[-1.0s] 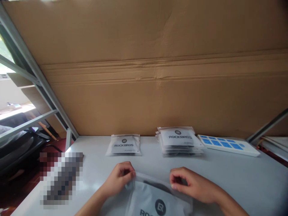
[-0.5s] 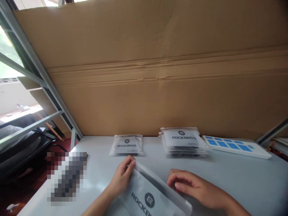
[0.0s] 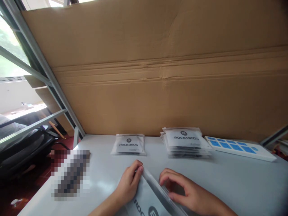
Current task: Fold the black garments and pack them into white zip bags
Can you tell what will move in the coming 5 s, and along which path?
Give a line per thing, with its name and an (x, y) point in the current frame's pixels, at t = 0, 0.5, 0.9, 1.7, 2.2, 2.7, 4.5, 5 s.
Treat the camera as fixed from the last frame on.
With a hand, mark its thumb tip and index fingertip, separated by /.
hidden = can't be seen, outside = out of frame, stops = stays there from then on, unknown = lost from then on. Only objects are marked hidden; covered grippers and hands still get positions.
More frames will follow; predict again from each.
white translucent zip bag: (148, 201) (147, 203) (120, 192) (104, 179) stops
black garment: (149, 204) (165, 196) (178, 190) (183, 199) (180, 199) (171, 195) hidden (172, 193)
left hand: (142, 166)/(141, 175) (145, 171)/(146, 179) (122, 156)/(123, 160) (177, 207)/(176, 200) (160, 200)/(173, 182) (139, 204)/(145, 197) unknown
right hand: (167, 198)/(162, 191) (165, 207)/(155, 194) (180, 183)/(175, 175) (180, 178)/(201, 204) (189, 197)/(191, 191) (199, 200)/(199, 189) unknown

